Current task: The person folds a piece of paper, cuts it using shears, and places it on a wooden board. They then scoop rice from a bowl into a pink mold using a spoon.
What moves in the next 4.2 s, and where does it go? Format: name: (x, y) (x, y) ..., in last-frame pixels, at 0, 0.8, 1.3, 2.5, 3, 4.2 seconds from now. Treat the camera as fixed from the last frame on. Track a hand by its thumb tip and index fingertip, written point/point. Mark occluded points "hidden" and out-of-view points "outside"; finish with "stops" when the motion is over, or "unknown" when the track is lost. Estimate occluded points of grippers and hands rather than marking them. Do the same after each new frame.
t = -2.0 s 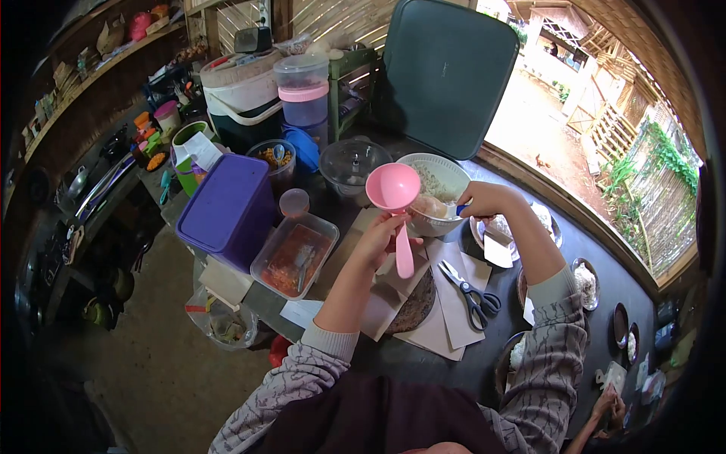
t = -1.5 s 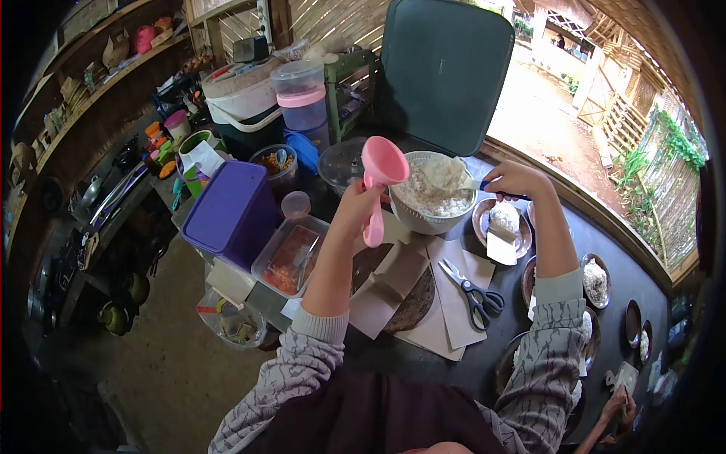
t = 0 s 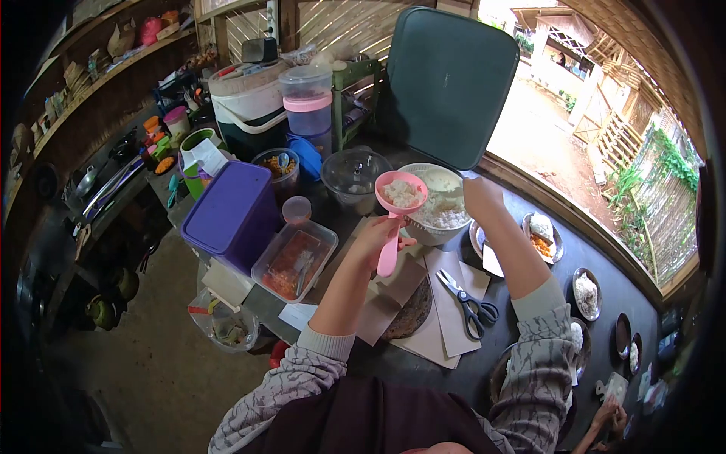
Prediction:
white rice spoon with blue handle: (454, 184) (443, 211) (443, 212) (441, 211) (442, 212) (429, 215)
right hand: (471, 193)/(469, 188) (461, 203)/(459, 202) (455, 205)/(454, 204) (456, 211)/(455, 205) (458, 212)/(458, 210) (445, 225)/(445, 218)

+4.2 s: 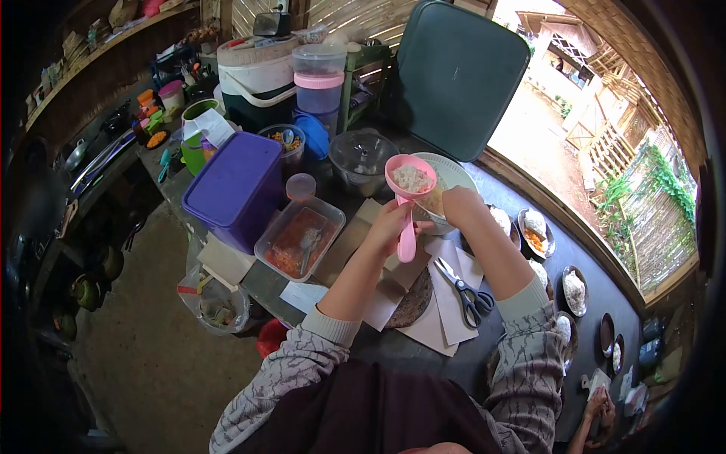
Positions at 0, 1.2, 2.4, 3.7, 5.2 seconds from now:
pink plastic rice mold with handle: (410, 187) (411, 188) (406, 187) (446, 180) (406, 229)
white rice spoon with blue handle: (437, 201) (442, 207) (449, 209) (472, 175) (463, 215)
left hand: (412, 195)/(417, 197) (413, 196)/(417, 197) (405, 198)/(409, 196) (451, 181)/(454, 189) (403, 244)/(403, 243)
right hand: (453, 211)/(451, 205) (455, 228)/(456, 225) (468, 213)/(467, 217) (487, 213)/(484, 189) (498, 234)/(485, 220)

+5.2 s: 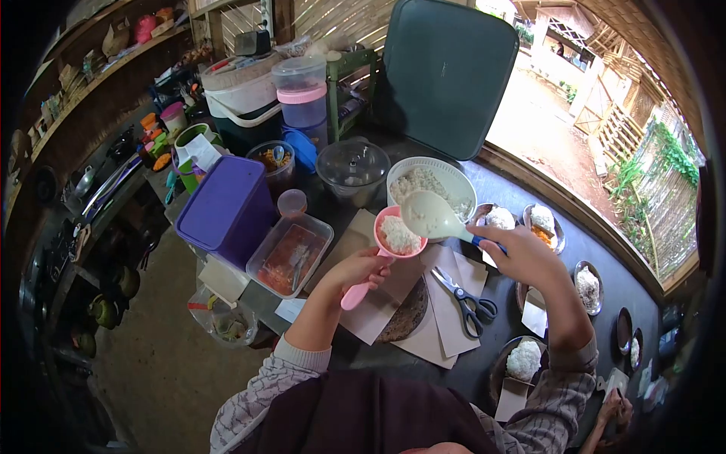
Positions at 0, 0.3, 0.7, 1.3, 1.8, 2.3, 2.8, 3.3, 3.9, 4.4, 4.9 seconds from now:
pink plastic rice mold with handle: (394, 241) (400, 251) (407, 264) (403, 259) (397, 247) (401, 256) (399, 251) (400, 251) (403, 254) (402, 254) (407, 262)
white rice spoon with blue handle: (448, 224) (438, 252) (437, 265) (427, 258) (439, 236) (429, 254) (424, 245) (431, 252) (431, 243) (422, 248) (432, 260)
left hand: (391, 256)/(392, 255) (399, 270)/(402, 266) (388, 292)/(405, 275) (390, 286)/(400, 271) (395, 265)/(397, 261) (392, 283)/(398, 264) (395, 270)/(395, 261) (395, 271)/(401, 266) (397, 272)/(403, 262) (389, 279)/(397, 260) (391, 284)/(407, 266)
right hand: (487, 242)/(474, 227) (478, 261)/(467, 253) (468, 271)/(462, 266) (457, 268)/(449, 261) (482, 255)/(470, 242) (460, 268)/(453, 260) (456, 259)/(452, 252) (468, 262)/(462, 257) (470, 251)/(463, 244) (456, 264)/(451, 255) (471, 272)/(460, 259)

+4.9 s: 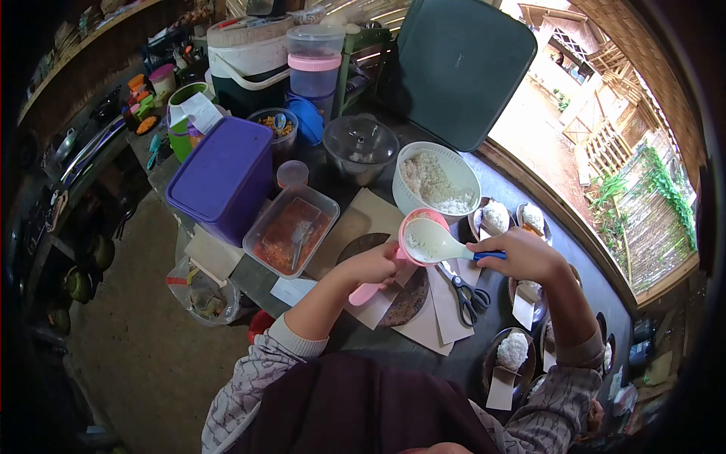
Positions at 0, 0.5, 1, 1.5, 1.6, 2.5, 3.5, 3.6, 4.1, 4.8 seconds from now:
pink plastic rice mold with handle: (415, 246) (413, 243) (380, 204) (374, 198) (374, 197) (421, 181) (438, 192) (438, 193) (438, 201) (416, 229)
white rice spoon with blue handle: (447, 246) (445, 243) (455, 177) (437, 197) (437, 198) (485, 160) (483, 174) (487, 168) (498, 179) (460, 232)
left hand: (399, 268)/(413, 251) (397, 266)/(412, 242) (391, 220)/(393, 219) (378, 213)/(386, 205) (379, 213)/(385, 205) (425, 190)/(425, 194) (439, 205)/(439, 212) (440, 206)/(438, 212) (434, 216)/(433, 215) (418, 247)/(416, 237)
right hand: (485, 262)/(473, 248) (480, 261)/(473, 246) (481, 193)/(482, 186) (466, 208)/(463, 206) (465, 207)/(462, 206) (513, 184)/(508, 180) (518, 215)/(513, 187) (524, 210)/(520, 186) (535, 208)/(530, 190) (492, 251)/(484, 240)

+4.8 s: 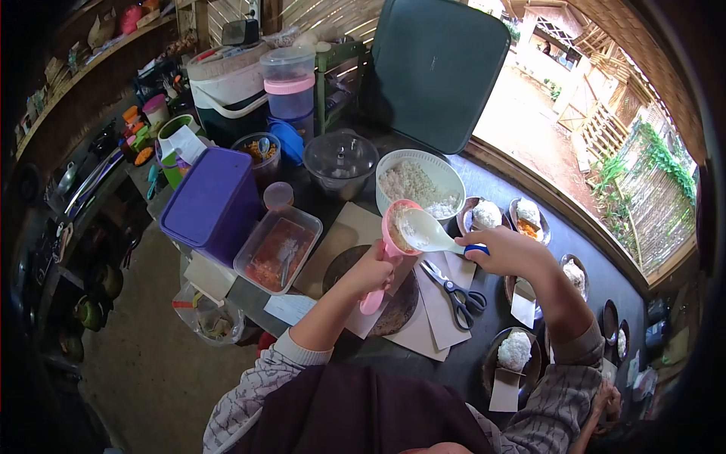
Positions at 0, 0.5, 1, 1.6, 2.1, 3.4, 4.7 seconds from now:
left hand: (401, 256)/(399, 246) (403, 260)/(396, 247) (406, 257)/(405, 253) (391, 265)/(391, 245) (390, 271)/(401, 241) (404, 263)/(409, 247) (397, 260)/(400, 237)
right hand: (473, 253)/(466, 243) (462, 255)/(455, 245) (484, 247)/(478, 245) (463, 256)/(455, 246) (467, 256)/(459, 245) (476, 252)/(466, 241) (477, 242)/(470, 220)

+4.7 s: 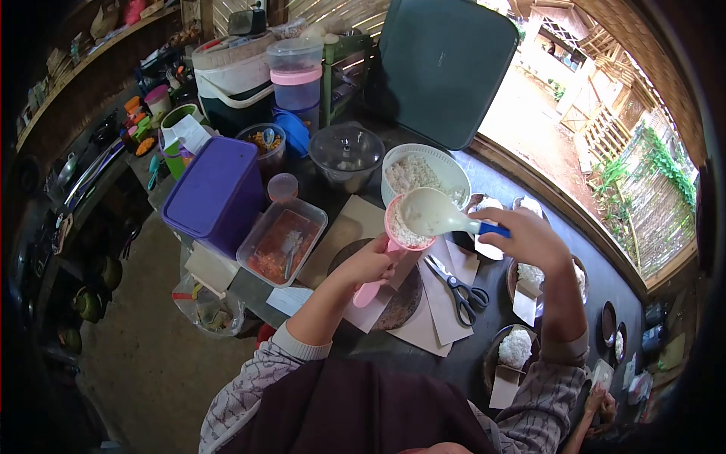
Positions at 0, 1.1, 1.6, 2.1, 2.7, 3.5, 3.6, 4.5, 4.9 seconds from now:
pink plastic rice mold with handle: (404, 233) (405, 233) (359, 201) (365, 203) (372, 206) (380, 210) (381, 210) (388, 213) (400, 220)
white rice spoon with blue handle: (449, 218) (474, 176) (432, 170) (426, 190) (447, 190) (417, 202) (418, 203) (447, 199) (443, 234)
left hand: (403, 254)/(406, 231) (401, 251)/(407, 240) (369, 216)/(369, 207) (373, 220)/(373, 211) (378, 225)/(377, 217) (386, 230)/(385, 223) (386, 230)/(385, 222) (390, 235)/(388, 223) (397, 249)/(400, 235)
right hand: (484, 238)/(477, 216) (510, 199)/(503, 177) (451, 186)/(447, 175) (450, 205)/(439, 192) (473, 206)/(461, 192) (467, 227)/(450, 204) (469, 228)/(452, 205) (482, 217)/(473, 194) (483, 242)/(473, 225)

